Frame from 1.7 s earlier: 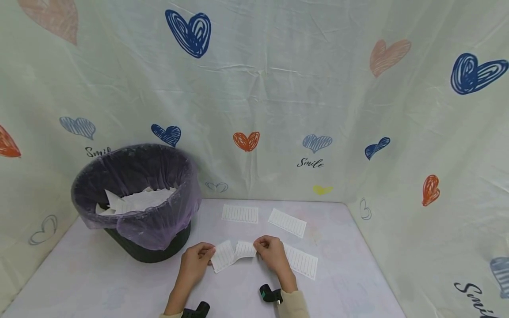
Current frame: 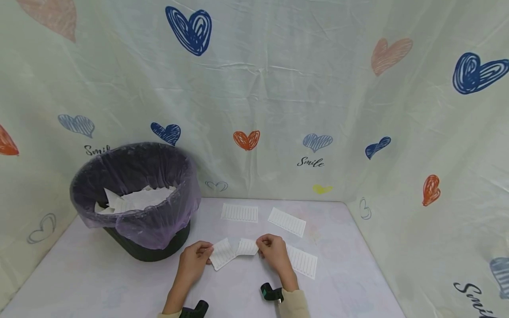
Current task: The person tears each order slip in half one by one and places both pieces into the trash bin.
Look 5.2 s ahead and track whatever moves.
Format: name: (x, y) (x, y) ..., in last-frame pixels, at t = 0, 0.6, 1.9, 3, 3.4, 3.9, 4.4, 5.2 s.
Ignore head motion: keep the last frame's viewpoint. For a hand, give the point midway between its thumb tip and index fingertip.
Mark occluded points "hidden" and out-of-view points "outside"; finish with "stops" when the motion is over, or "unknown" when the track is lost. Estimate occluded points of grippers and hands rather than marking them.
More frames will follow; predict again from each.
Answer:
white order slip half: (223, 254) (222, 253) (220, 255) (221, 263) (219, 261) (211, 256) (201, 238) (161, 208)
white order slip half: (247, 247) (248, 247) (251, 252) (247, 248) (245, 242) (235, 229) (220, 220) (209, 194)
left hand: (208, 251) (208, 251) (207, 249) (208, 256) (207, 254) (196, 246) (180, 229) (131, 203)
right hand: (254, 246) (255, 246) (257, 245) (252, 238) (250, 230) (239, 218) (224, 207) (217, 180)

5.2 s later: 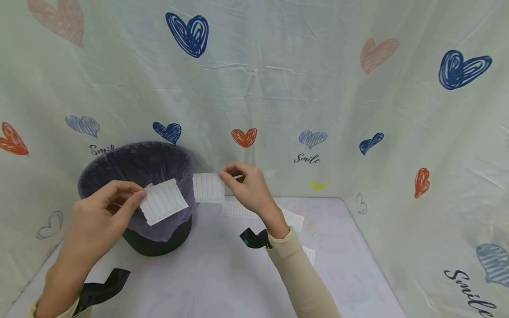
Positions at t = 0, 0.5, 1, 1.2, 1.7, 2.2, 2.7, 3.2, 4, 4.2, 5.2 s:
white order slip half: (164, 201) (142, 191) (131, 171) (133, 172) (131, 171) (132, 172) (134, 177) (131, 189) hidden hidden hidden
white order slip half: (208, 188) (194, 177) (181, 169) (176, 167) (166, 166) (169, 162) (171, 165) (165, 174) (168, 176) hidden hidden
left hand: (135, 196) (111, 184) (99, 173) (101, 174) (104, 174) (103, 172) (106, 177) (108, 181) (111, 180) (121, 181) (196, 214)
right hand: (216, 175) (201, 163) (187, 154) (182, 152) (172, 151) (174, 149) (176, 153) (171, 159) (168, 160) (179, 155) (249, 194)

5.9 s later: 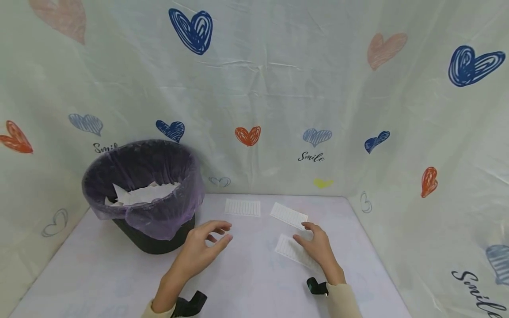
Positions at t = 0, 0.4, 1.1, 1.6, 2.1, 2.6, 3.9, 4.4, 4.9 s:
white order slip half: (287, 247) (287, 247) (278, 245) (255, 252) (242, 252) (236, 256) (232, 262) (231, 263) (231, 257)
white order slip half: (305, 257) (305, 257) (293, 254) (273, 254) (258, 254) (249, 256) (248, 261) (248, 261) (250, 250)
left hand: (228, 235) (241, 242) (254, 251) (243, 247) (238, 246) (233, 247) (235, 253) (235, 252) (230, 248)
right hand: (297, 233) (303, 245) (291, 248) (269, 246) (251, 247) (240, 247) (237, 253) (237, 252) (247, 244)

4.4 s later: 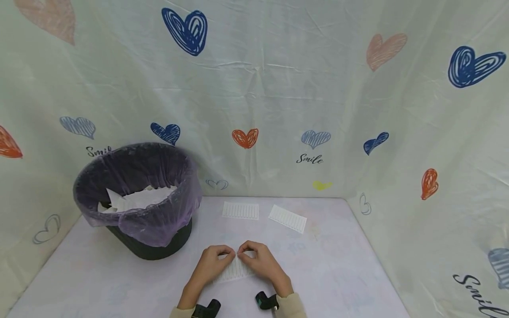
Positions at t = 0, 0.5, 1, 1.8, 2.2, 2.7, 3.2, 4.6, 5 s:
white order slip half: (228, 272) (228, 265) (228, 261) (231, 255) (229, 255) stops
white order slip half: (246, 269) (248, 257) (252, 256) (253, 251) stops
left hand: (233, 257) (228, 253) (227, 252) (222, 249) (218, 250) stops
right hand: (235, 257) (245, 248) (252, 247) (253, 242) (254, 246) (254, 246) stops

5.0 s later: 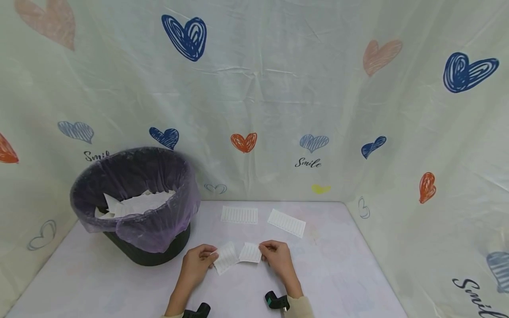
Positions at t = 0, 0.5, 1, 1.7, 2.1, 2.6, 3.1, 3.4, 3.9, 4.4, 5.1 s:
white order slip half: (226, 258) (226, 258) (226, 258) (226, 254) (226, 254) (227, 255) (227, 256) (225, 253) (222, 253) (210, 245) (168, 215)
white order slip half: (251, 253) (251, 252) (252, 250) (253, 249) (254, 250) (254, 251) (252, 250) (253, 244) (248, 229) (238, 215) (214, 194)
left hand: (214, 255) (213, 255) (212, 256) (210, 255) (210, 255) (211, 256) (211, 256) (208, 251) (204, 251) (187, 242) (137, 219)
right hand: (257, 250) (258, 249) (259, 248) (261, 247) (262, 247) (261, 248) (259, 244) (261, 237) (256, 224) (243, 211) (223, 188)

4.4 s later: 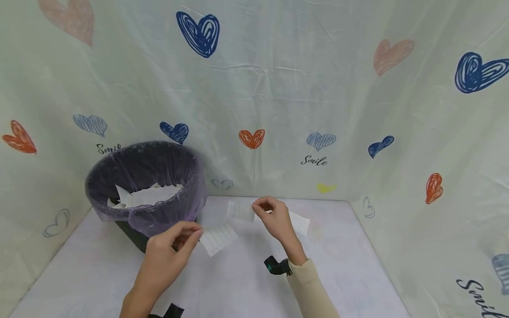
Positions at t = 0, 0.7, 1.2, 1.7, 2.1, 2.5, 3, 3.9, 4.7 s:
white order slip half: (218, 238) (179, 208) (155, 190) (133, 182) (127, 179) (129, 186) (133, 198) hidden hidden
white order slip half: (244, 210) (222, 189) (206, 173) (191, 169) (183, 170) (177, 169) (174, 174) (167, 179) hidden
left hand: (196, 235) (149, 210) (121, 191) (99, 180) (93, 179) (97, 185) (101, 195) (100, 195) (141, 212)
right hand: (250, 207) (231, 183) (216, 167) (200, 162) (191, 162) (186, 162) (181, 167) (174, 171) (183, 168)

